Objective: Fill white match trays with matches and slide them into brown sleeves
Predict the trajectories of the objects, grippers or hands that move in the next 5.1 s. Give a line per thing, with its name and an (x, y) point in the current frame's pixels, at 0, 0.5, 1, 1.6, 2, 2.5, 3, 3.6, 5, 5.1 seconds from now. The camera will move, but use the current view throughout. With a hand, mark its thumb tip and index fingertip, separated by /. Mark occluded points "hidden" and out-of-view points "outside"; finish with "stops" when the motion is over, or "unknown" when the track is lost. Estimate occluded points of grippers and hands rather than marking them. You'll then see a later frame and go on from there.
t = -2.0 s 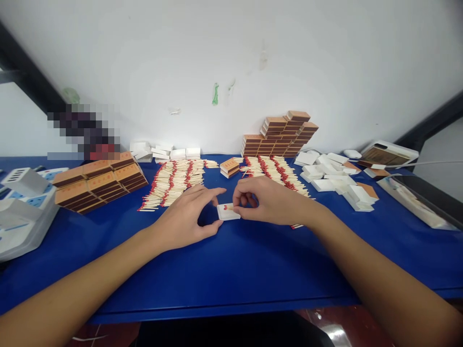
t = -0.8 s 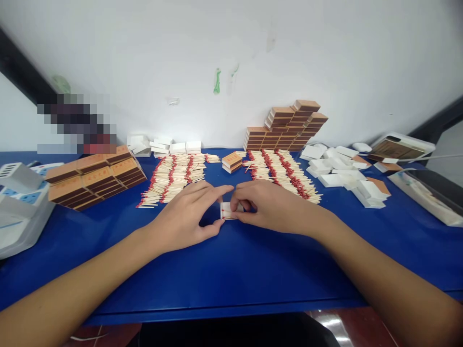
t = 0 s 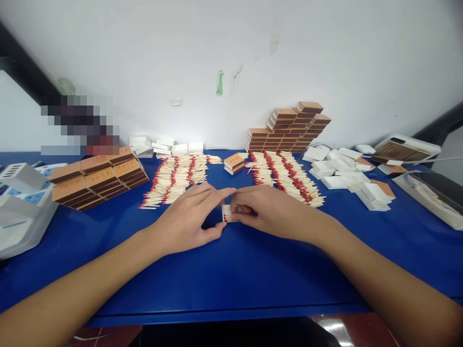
small bunch of red-tipped matches: hidden hidden hidden (266, 189) (267, 190) (263, 190) (239, 200) (231, 213) stops
right hand: (236, 215)/(242, 220) (272, 184)/(272, 189) (272, 187)/(273, 192) (269, 188)/(272, 192) (272, 192)/(273, 195) (268, 193)/(272, 195) (242, 201)/(248, 204) (240, 209)/(243, 214) (235, 214)/(241, 215) (236, 213)/(241, 214)

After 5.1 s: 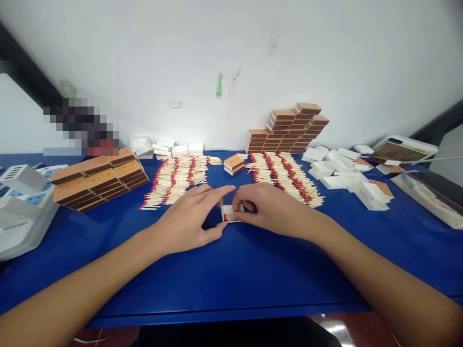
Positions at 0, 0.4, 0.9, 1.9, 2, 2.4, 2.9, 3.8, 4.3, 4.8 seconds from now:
right hand: (236, 214)/(241, 215) (232, 215)/(241, 217) (243, 193)/(252, 197) (272, 188)/(268, 194) (270, 190)/(268, 195) (266, 195)/(270, 198) (270, 197)/(275, 199) (274, 198)/(275, 200) (268, 193)/(275, 196) (271, 195)/(273, 198)

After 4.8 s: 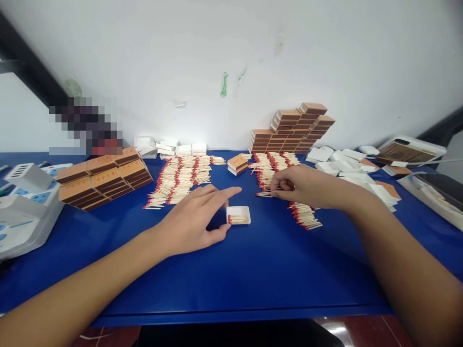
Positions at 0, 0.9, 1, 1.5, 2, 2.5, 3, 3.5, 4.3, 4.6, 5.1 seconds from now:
right hand: (275, 195)/(277, 199) (270, 199)/(276, 201) (270, 199)/(276, 201) (268, 202)/(276, 203) (264, 201)/(282, 201) (264, 201)/(276, 199) (262, 200)/(273, 200) (259, 199)/(270, 201) (266, 200)/(269, 201) (265, 200)/(269, 201) (261, 194)/(271, 196)

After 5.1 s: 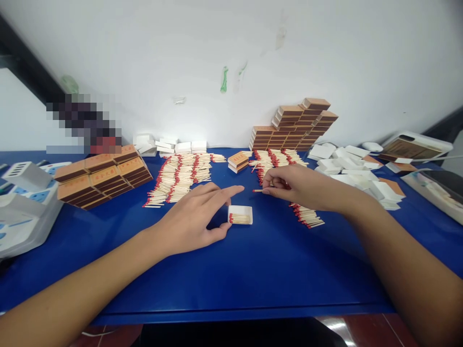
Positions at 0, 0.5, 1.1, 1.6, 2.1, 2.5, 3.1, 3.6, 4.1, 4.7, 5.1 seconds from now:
white match tray: (240, 215) (239, 213) (234, 205) stops
small bunch of red-tipped matches: (260, 191) (262, 188) (243, 190) (235, 199) (234, 205) (235, 206) hidden hidden hidden hidden hidden
small bunch of red-tipped matches: hidden hidden hidden hidden hidden (264, 191) (267, 191) (266, 192) (264, 193) (242, 200) (233, 206)
left hand: (226, 219)/(244, 190) (225, 217)/(242, 186) (222, 211)/(235, 177) stops
right hand: (262, 191)/(272, 194) (265, 187)/(273, 190) (248, 191)/(253, 195) (244, 199)/(244, 201) (243, 202)/(242, 205) (266, 188)/(273, 193) (279, 190)/(281, 193) (273, 186)/(278, 188) (267, 194)/(271, 195) (246, 199)/(250, 202) (238, 201)/(238, 204)

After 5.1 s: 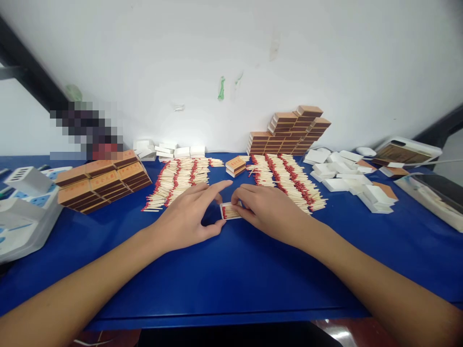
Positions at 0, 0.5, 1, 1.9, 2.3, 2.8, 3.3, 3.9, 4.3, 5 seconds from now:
small bunch of red-tipped matches: hidden (266, 191) (266, 193) (231, 211) (232, 212) hidden hidden hidden hidden hidden
small bunch of red-tipped matches: hidden hidden hidden hidden (265, 189) (266, 189) (265, 190) (230, 210) (233, 211) hidden
right hand: (236, 205)/(236, 208) (274, 190)/(279, 194) (271, 193)/(274, 197) (239, 210)/(240, 215) (272, 186)/(274, 192) (272, 190)/(272, 193) (269, 189)/(271, 192) (238, 212)/(237, 214) (261, 184)/(261, 189) (268, 190)/(272, 194)

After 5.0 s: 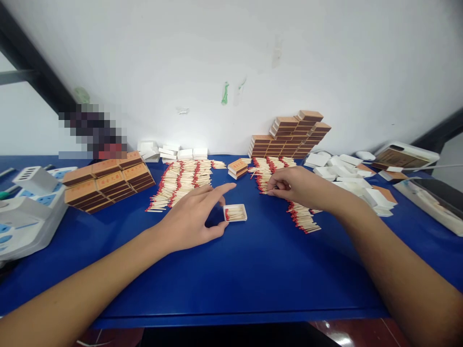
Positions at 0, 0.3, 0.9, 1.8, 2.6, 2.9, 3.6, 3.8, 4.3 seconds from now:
small bunch of red-tipped matches: (267, 192) (268, 193) (267, 196) (265, 197) (263, 197) (259, 200) (254, 200) (237, 207) (235, 213)
right hand: (270, 193)/(274, 196) (270, 193)/(275, 196) (271, 196)/(277, 199) (272, 198)/(276, 201) (266, 197)/(271, 202) (256, 202)/(260, 205) (256, 200)/(264, 204) (243, 208)/(248, 211) (264, 189)/(268, 193)

